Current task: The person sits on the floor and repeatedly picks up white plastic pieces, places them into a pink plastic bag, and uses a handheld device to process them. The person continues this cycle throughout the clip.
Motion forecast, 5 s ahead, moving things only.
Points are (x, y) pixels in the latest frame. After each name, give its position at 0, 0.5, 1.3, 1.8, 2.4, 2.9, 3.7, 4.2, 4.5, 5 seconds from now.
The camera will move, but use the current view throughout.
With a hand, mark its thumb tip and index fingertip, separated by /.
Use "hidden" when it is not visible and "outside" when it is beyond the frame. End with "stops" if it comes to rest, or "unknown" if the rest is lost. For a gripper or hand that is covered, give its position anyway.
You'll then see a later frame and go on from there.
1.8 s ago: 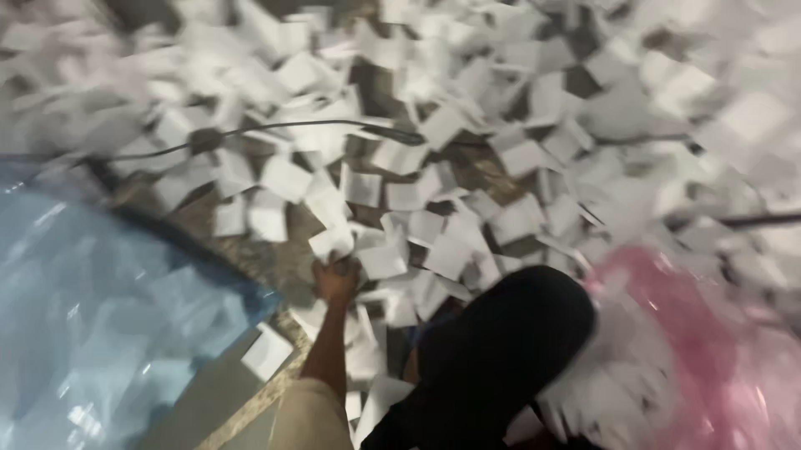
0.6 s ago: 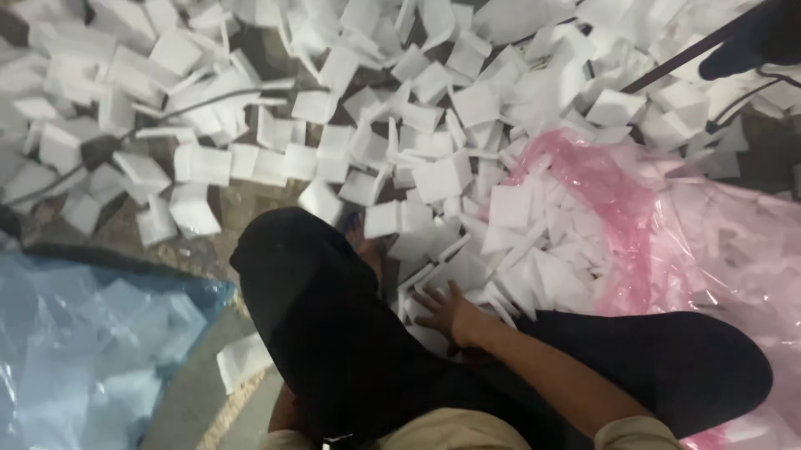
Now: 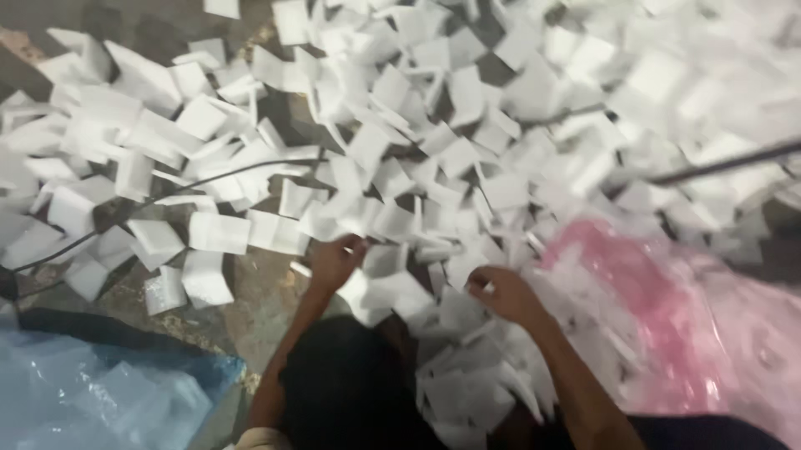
pink plastic bag: (682, 331) (682, 331) (682, 331) (682, 331) (682, 331) (682, 331) outside outside stops
bunch of white foam pieces: hidden (300, 185) (313, 192) (369, 186) (495, 240) (511, 308) (511, 308) hidden hidden hidden
folded white foam piece: hidden hidden hidden hidden hidden hidden hidden (572, 280) (588, 278) (595, 293)
left hand: (364, 246)/(359, 239) (102, 216)/(56, 215) (243, 213)/(233, 180) (348, 212)/(342, 183) (459, 266)/(478, 236) (491, 290)/(498, 272) (530, 258)/(530, 231) (557, 285)/(566, 248) (570, 276)/(578, 241) (569, 300)/(582, 265)
right hand: (469, 289)/(473, 283) (454, 150)/(462, 135) (388, 181)/(397, 159) (427, 194)/(429, 184) (511, 271)/(516, 254) (608, 319)/(619, 306) (661, 287)/(680, 287) (608, 328)/(609, 316) (673, 323)/(693, 305) (636, 307)/(655, 282)

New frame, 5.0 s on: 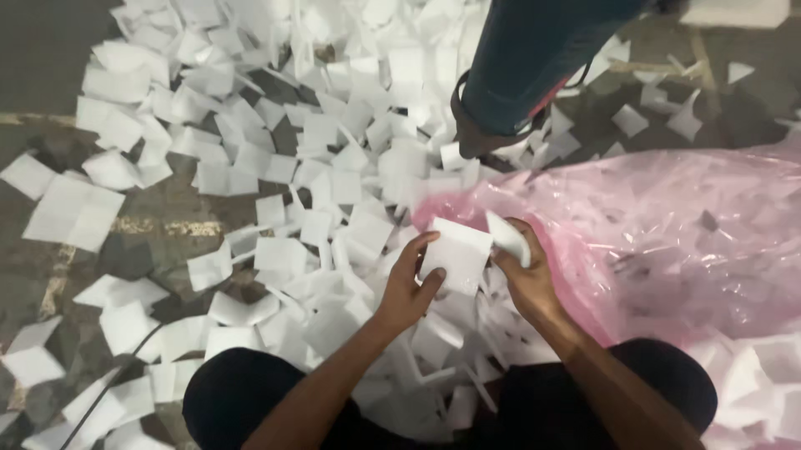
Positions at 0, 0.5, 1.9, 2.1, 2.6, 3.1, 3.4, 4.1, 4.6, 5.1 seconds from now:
folded white foam piece: (456, 257) (446, 238) (451, 213) (448, 184) (450, 227) (446, 234) (440, 246) (444, 160) (432, 236) outside
flat white foam square: (508, 238) (513, 229) (487, 200) (483, 178) (478, 218) (476, 230) (474, 247) (483, 175) (454, 241) outside
left hand: (439, 273)/(435, 238) (432, 251)/(426, 221) (457, 206)/(437, 172) (454, 168)/(432, 136) (461, 250)/(440, 201) (454, 264)/(420, 198) (449, 240)/(425, 199) (450, 141)/(428, 126) (439, 229)/(424, 205) (383, 256)/(378, 229)
right hand: (493, 253)/(498, 225) (519, 243)/(518, 213) (505, 211)/(480, 196) (499, 171)/(470, 168) (481, 249)/(483, 204) (468, 273)/(486, 220) (474, 263)/(476, 225) (496, 159)/(465, 169) (450, 266)/(454, 230) outside

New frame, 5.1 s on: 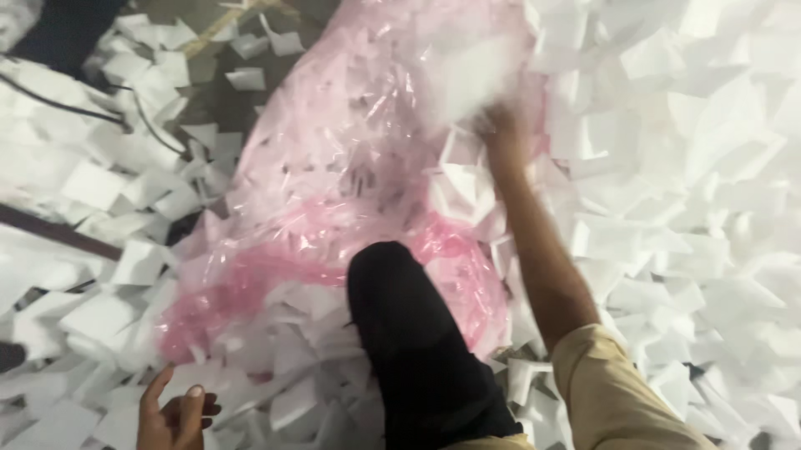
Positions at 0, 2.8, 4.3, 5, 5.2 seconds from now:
pink plastic bag: (363, 175) (363, 175) (355, 142) (264, 143) (264, 143)
right hand: (489, 117)/(492, 95) (437, 204)/(431, 184) (324, 169)/(308, 146) (299, 292)/(283, 280) (267, 270)/(245, 256)

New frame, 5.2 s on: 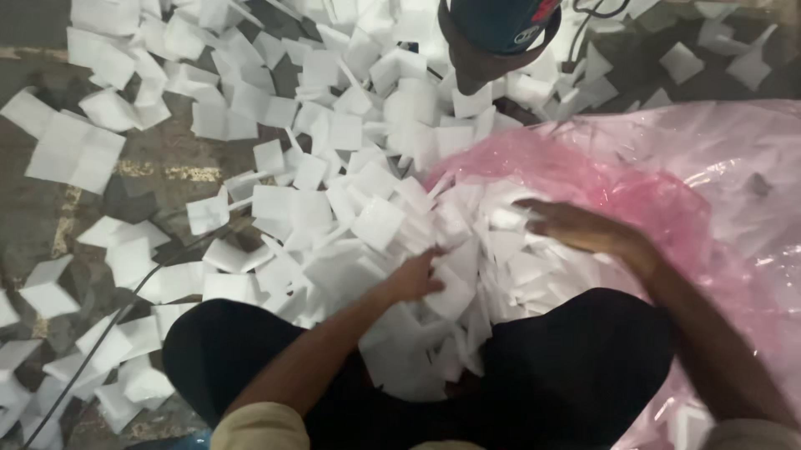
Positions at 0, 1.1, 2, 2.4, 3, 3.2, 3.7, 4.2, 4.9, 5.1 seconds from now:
folded white foam piece: (456, 278) (496, 221) (487, 142) (501, 184) (506, 205) (496, 207) (494, 191) (494, 109) (510, 193) (506, 191)
flat white foam square: (509, 216) (529, 206) (525, 141) (535, 173) (542, 197) (532, 211) (538, 191) (537, 128) (543, 189) (536, 185)
left hand: (443, 286)/(441, 249) (514, 261)/(480, 199) (498, 155)/(474, 111) (517, 223)/(490, 158) (514, 247)/(488, 168) (511, 221)/(488, 167) (507, 173)/(484, 147) (507, 88)/(483, 73) (500, 229)/(509, 204) (488, 221)/(491, 188)
right hand: (525, 234)/(516, 206) (544, 234)/(533, 197) (543, 141)/(515, 121) (537, 200)/(541, 160) (522, 248)/(549, 190) (522, 242)/(537, 192) (558, 193)/(527, 174) (558, 109)/(522, 97) (521, 245)/(544, 199) (535, 233)/(548, 192)

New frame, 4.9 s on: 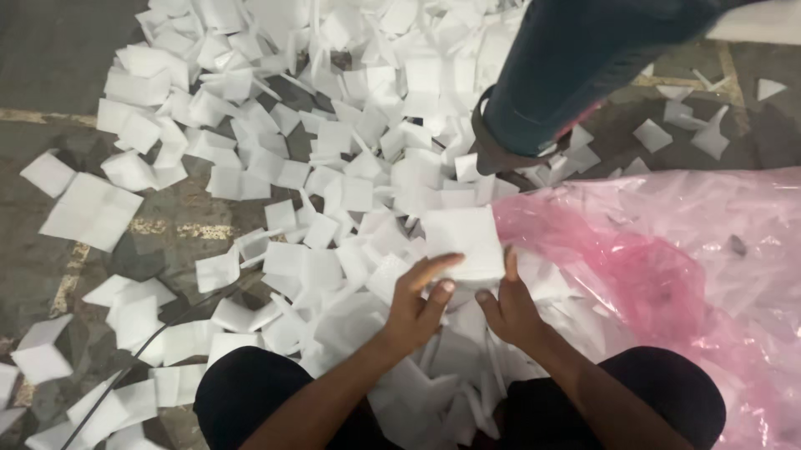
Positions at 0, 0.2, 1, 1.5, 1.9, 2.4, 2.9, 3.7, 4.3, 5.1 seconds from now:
folded white foam piece: (463, 244) (459, 242) (454, 276) (455, 205) (453, 246) (578, 282) hidden hidden hidden hidden
flat white foam square: (492, 240) (485, 237) (480, 274) (480, 204) (478, 245) (596, 283) hidden hidden hidden hidden
folded white foam piece: hidden hidden hidden hidden hidden hidden hidden hidden (436, 278) (457, 259)
left hand: (450, 280)/(459, 256) (440, 272)/(444, 241) (451, 275)/(458, 272) (452, 195)/(457, 187) (452, 238)/(456, 233) (443, 277)/(437, 271) (425, 287)/(430, 275) (414, 263)/(420, 251) (415, 244)/(421, 225) (439, 260)/(426, 219)
right hand: (479, 291)/(497, 247) (490, 280)/(499, 241) (480, 271)/(473, 233) (497, 187)/(469, 173) (479, 229)/(472, 209) (622, 277)/(610, 262) (573, 326)/(572, 310) (544, 295)/(541, 279) (503, 328)/(479, 328) (526, 250)/(513, 227)

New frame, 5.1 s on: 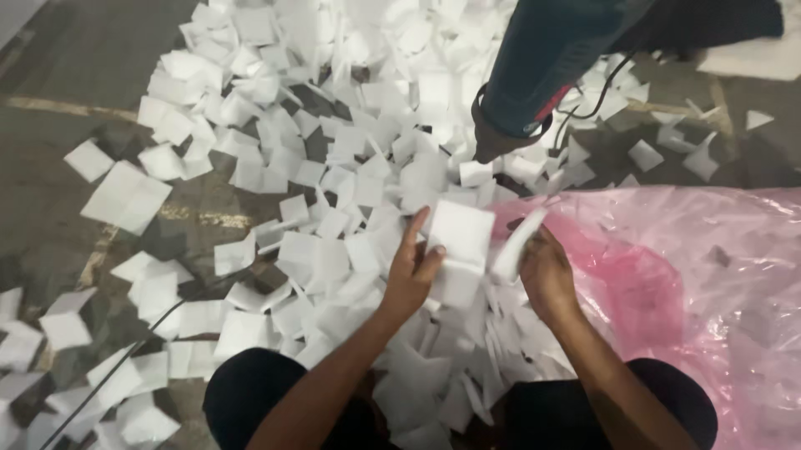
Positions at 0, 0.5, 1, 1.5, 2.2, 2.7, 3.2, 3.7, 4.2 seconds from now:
folded white foam piece: (457, 250) (454, 252) (451, 257) (462, 200) (453, 254) (459, 241) (448, 229) (452, 168) (465, 249)
flat white foam square: (518, 244) (483, 234) (485, 232) (495, 192) (481, 245) (491, 239) (485, 229) (488, 183) (492, 247)
left hand: (439, 250)/(428, 210) (463, 268)/(446, 227) (456, 253)/(447, 220) (462, 186)/(455, 162) (459, 285)/(452, 232) (463, 271)/(441, 209) (454, 216)/(439, 193) (460, 154)/(442, 136) (471, 235)/(458, 211)
right hand: (523, 245)/(511, 223) (494, 251)/(491, 220) (502, 247)/(484, 222) (510, 188)/(482, 180) (466, 290)/(491, 237) (478, 277)/(497, 227) (497, 231)/(475, 216) (507, 172)/(470, 172) (479, 272)/(503, 231)

